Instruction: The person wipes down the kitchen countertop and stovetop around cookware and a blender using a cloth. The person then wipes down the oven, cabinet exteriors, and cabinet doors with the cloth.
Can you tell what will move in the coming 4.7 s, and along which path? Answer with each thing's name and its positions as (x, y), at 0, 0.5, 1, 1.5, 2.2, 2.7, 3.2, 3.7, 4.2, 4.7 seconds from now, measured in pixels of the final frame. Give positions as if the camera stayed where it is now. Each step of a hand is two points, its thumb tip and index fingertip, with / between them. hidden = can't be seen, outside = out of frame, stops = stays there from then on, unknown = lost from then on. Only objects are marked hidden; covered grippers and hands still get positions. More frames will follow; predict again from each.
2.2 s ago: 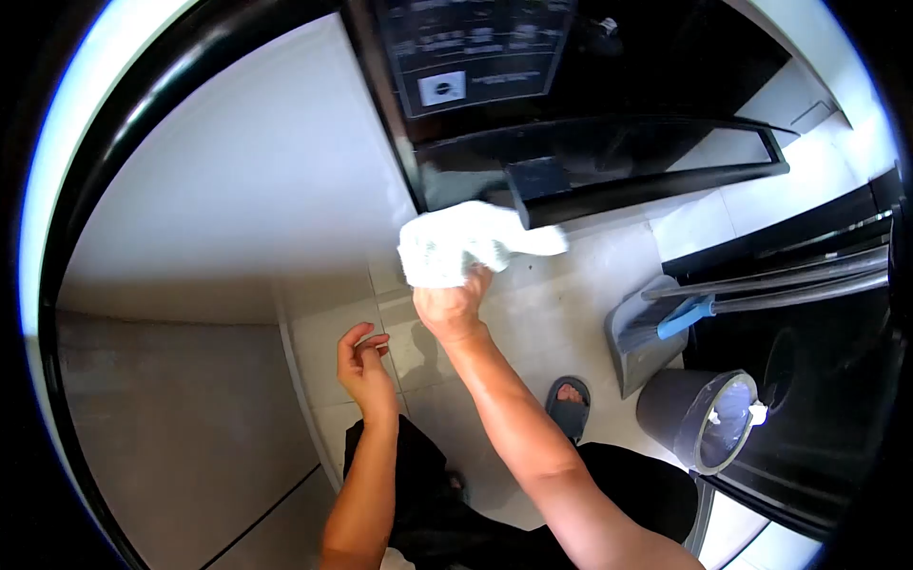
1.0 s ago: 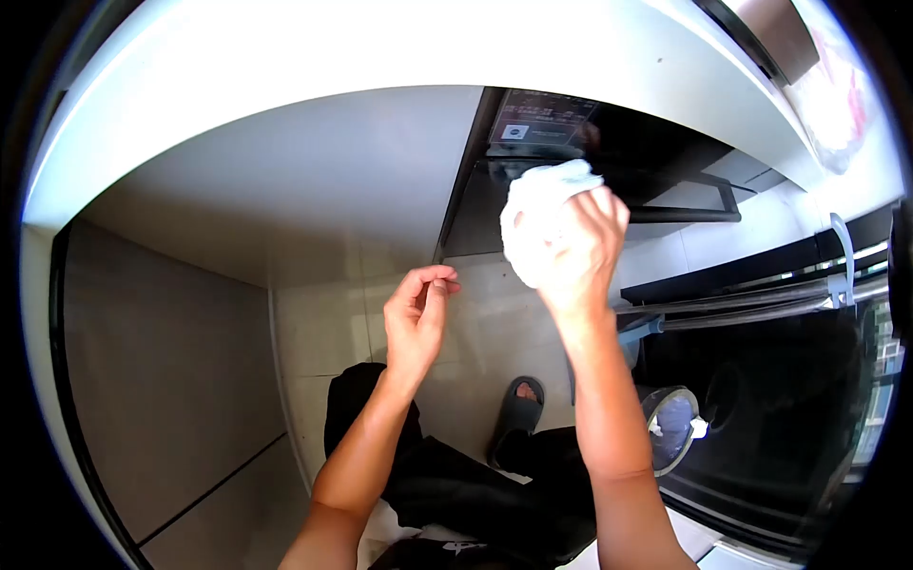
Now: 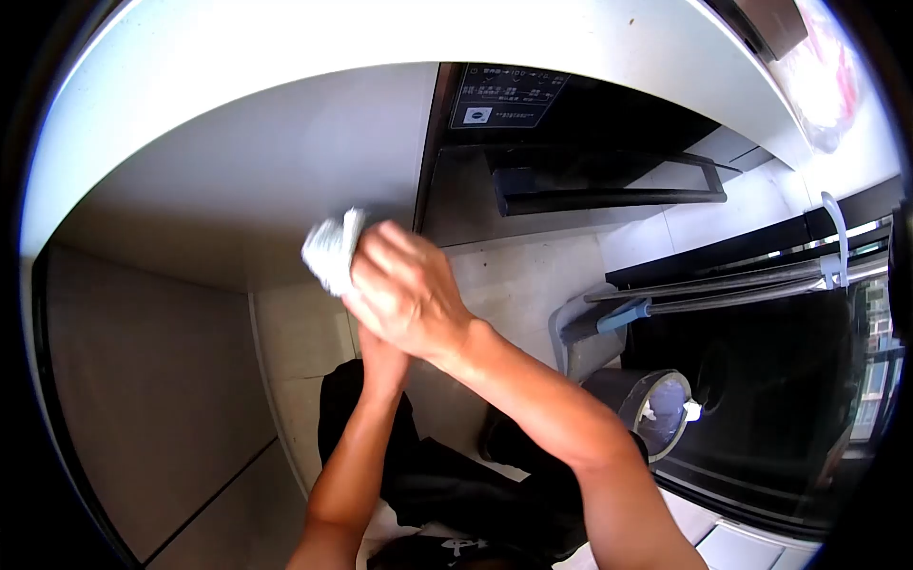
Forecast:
white cleaning cloth: (335, 254) (430, 244) (566, 233) (628, 223) (445, 252) (600, 232) (462, 254) (412, 249) (416, 110) (300, 154)
left hand: (412, 296)/(409, 288) (438, 259)/(439, 241) (442, 287)/(439, 278) (449, 326)/(451, 319) (388, 287)/(389, 285) (413, 288)/(416, 288) (356, 292)/(358, 285) (326, 290)/(327, 284) (322, 296)/(321, 284) (295, 305)/(295, 292)
right hand: (355, 263)/(362, 256) (448, 279)/(465, 235) (573, 232)/(590, 221) (638, 214)/(632, 203) (458, 247)/(457, 239) (606, 225)/(608, 225) (469, 241)/(468, 236) (428, 236)/(418, 233) (478, 99)/(428, 75) (292, 137)/(306, 87)

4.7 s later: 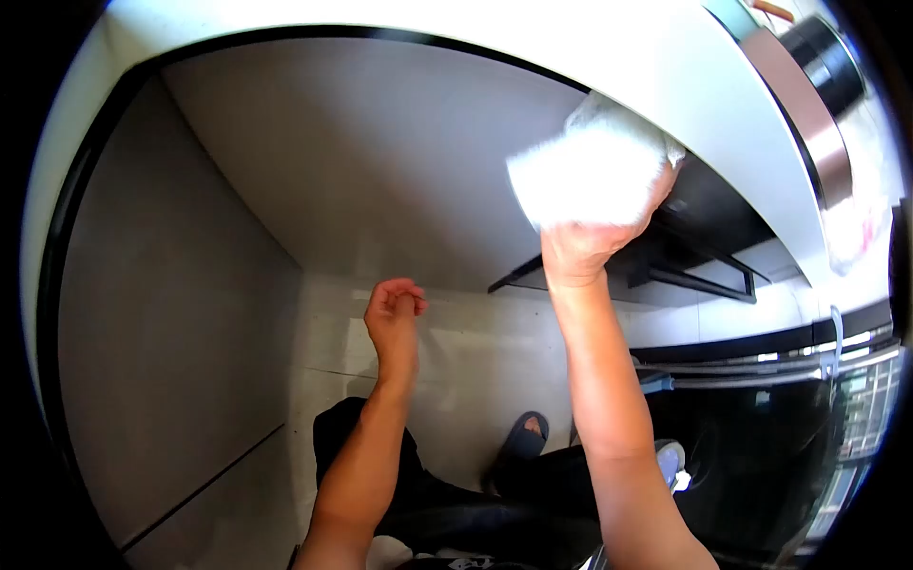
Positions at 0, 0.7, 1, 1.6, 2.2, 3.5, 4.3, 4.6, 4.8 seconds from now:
white cleaning cloth: (592, 171) (515, 187) (419, 195) (557, 237) (546, 231) (508, 408) (465, 448) stops
left hand: (404, 294)/(410, 281) (412, 291)/(418, 282) (411, 302)/(412, 289) (465, 276)/(482, 221) (444, 274)/(477, 222) (474, 273)/(469, 270) (525, 246)/(502, 258) (530, 253)/(534, 242) (525, 151)/(563, 86)
right hand: (591, 155)/(627, 130) (515, 201)/(510, 189) (426, 231)/(403, 208) (573, 248)/(567, 235) (568, 240)/(556, 229) (516, 388)/(514, 384) (471, 435)/(476, 427) (472, 436)/(475, 430) (464, 433)/(466, 428)

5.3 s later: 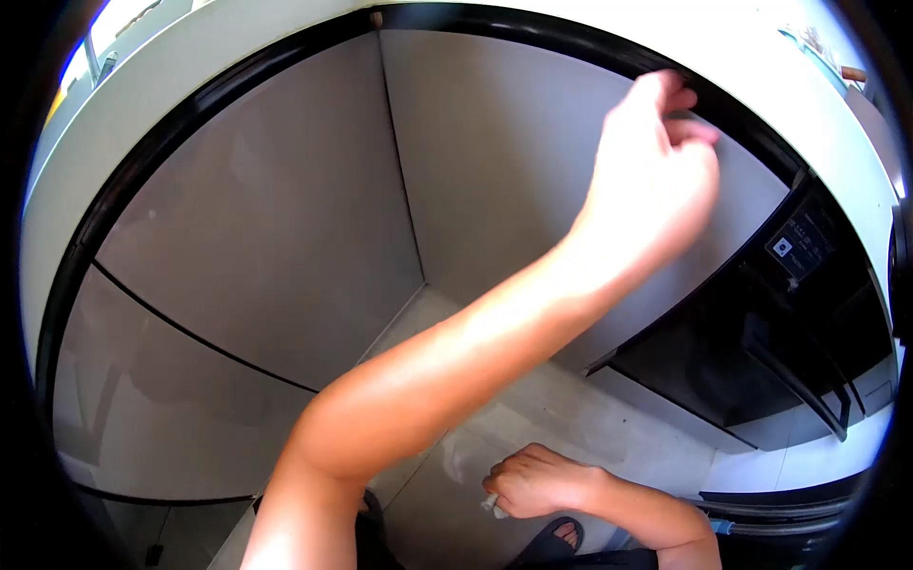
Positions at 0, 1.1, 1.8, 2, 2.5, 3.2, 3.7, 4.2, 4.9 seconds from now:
grey cabinet door with black handle: (556, 207) (558, 275) (485, 280) (426, 269) (394, 310) (411, 329) (567, 243) (562, 215) (558, 209)
left hand: (695, 144)/(680, 79) (629, 48)/(630, 68) (521, 30)/(567, 57) (537, 41)/(578, 61) (540, 38)/(568, 60) (543, 52)/(568, 65) (654, 102)/(663, 83) (687, 106)/(685, 69) (701, 96)/(697, 69)

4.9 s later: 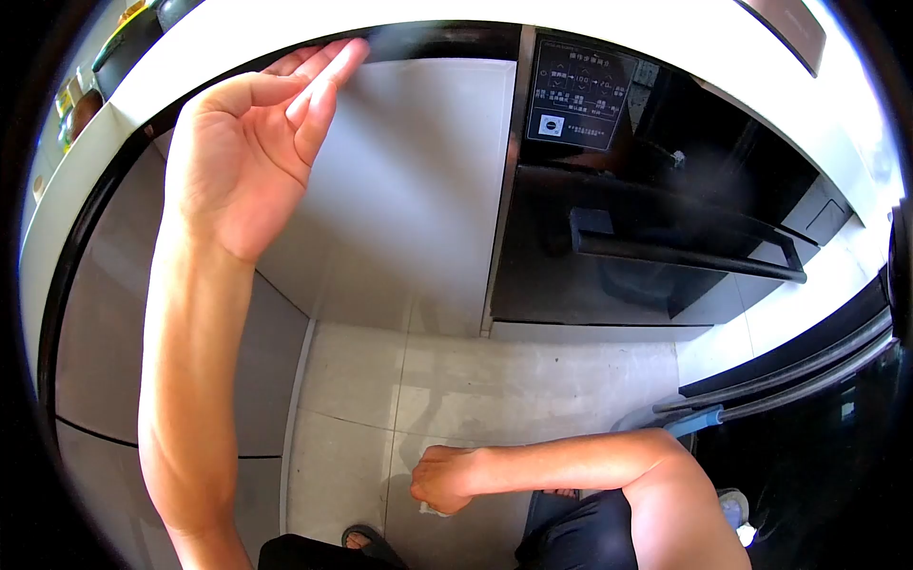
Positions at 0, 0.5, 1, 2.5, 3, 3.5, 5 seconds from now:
white cleaning cloth: (431, 509) (427, 511) (434, 512) (442, 527) (471, 526) hidden hidden
grey cabinet door with black handle: (378, 207) (378, 207) (378, 207) (373, 302) (259, 319) (251, 326) (229, 327)
left hand: (288, 78)/(326, 37) (287, 67)/(318, 43) (289, 49)/(317, 44) (71, 282)/(89, 323) (55, 325)/(65, 359) (50, 333)/(63, 383) (41, 281)/(69, 322)
right hand: (439, 495)/(442, 489) (436, 497)/(435, 493) (435, 501)/(435, 495) (439, 517)/(438, 512) (447, 530)/(453, 525) unknown

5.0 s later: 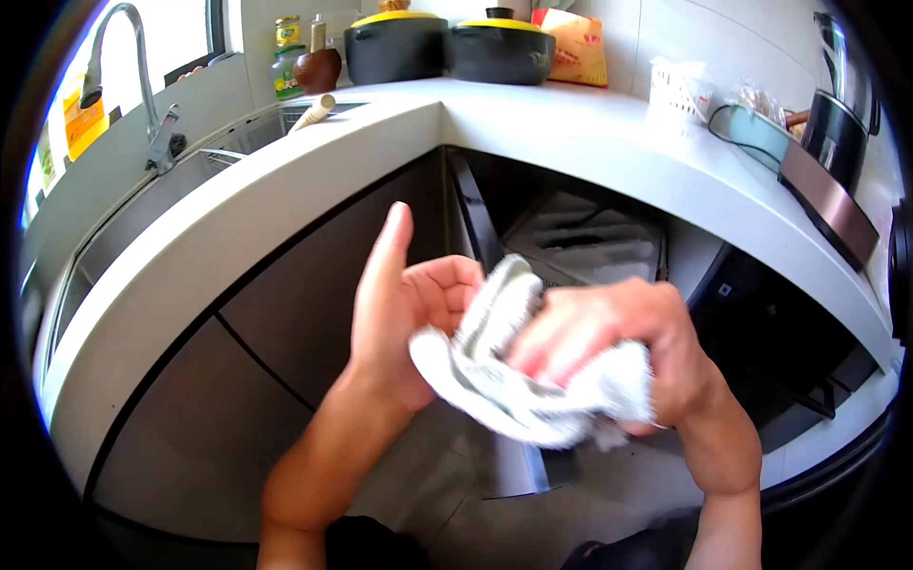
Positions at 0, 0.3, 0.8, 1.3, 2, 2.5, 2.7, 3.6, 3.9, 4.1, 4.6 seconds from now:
white cleaning cloth: (521, 370) (653, 427) (651, 489) (620, 510) (610, 479) (588, 386) (591, 372) (674, 290) (625, 364) (593, 389) (572, 409)
grey cabinet door with black handle: (492, 335) (532, 338) (554, 344) (565, 328) (584, 304) (574, 290) stops
left hand: (389, 206)/(481, 276) (458, 207)/(532, 285) (554, 243)/(574, 271) (595, 246)/(605, 261) (632, 252)/(635, 238) (566, 364)/(573, 369) (583, 363)/(586, 350) (661, 307)/(695, 287) (618, 378)/(641, 366) (584, 402)/(607, 387) (579, 404)/(567, 400)
right hand: (592, 426)/(548, 381) (708, 457)/(681, 434) (697, 495)/(674, 498) (636, 516)/(616, 513) (618, 479)/(607, 472) (598, 380)/(600, 360) (594, 390)/(607, 351) (592, 420)/(585, 411) (585, 438)/(578, 433) (577, 458)/(569, 451) (579, 462)/(571, 462)

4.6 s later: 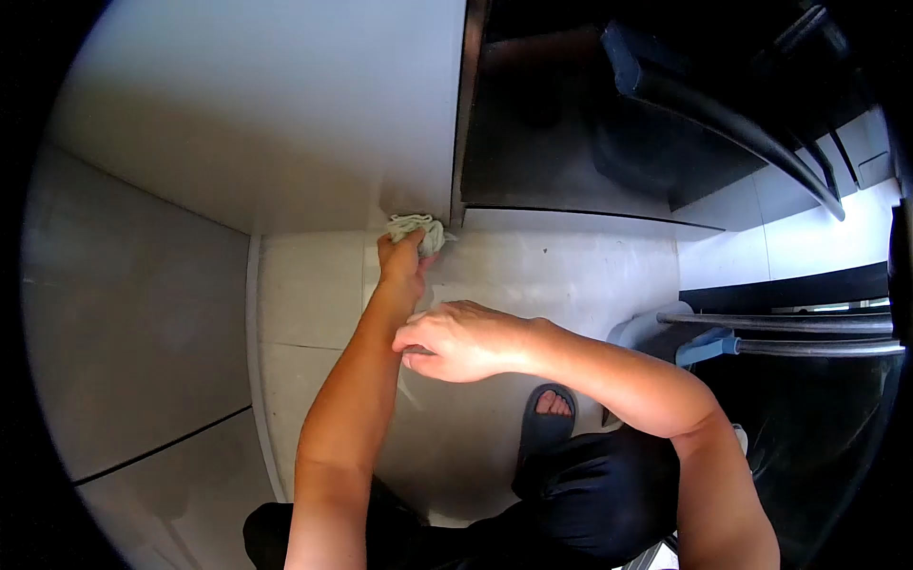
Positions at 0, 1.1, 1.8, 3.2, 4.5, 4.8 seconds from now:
white cleaning cloth: (417, 234) (256, 238) (245, 230) (78, 144) (146, 196) (187, 212)
left hand: (421, 224)/(407, 223) (243, 228)/(247, 226) (234, 223)/(239, 213) (62, 144)/(67, 142) (151, 202)/(135, 191) (181, 216)/(172, 202)
right hand: (418, 354)/(414, 352) (423, 346)/(416, 347) (414, 359)/(407, 356) (399, 391)/(396, 386) (404, 402)/(407, 394) (380, 401)/(383, 390)

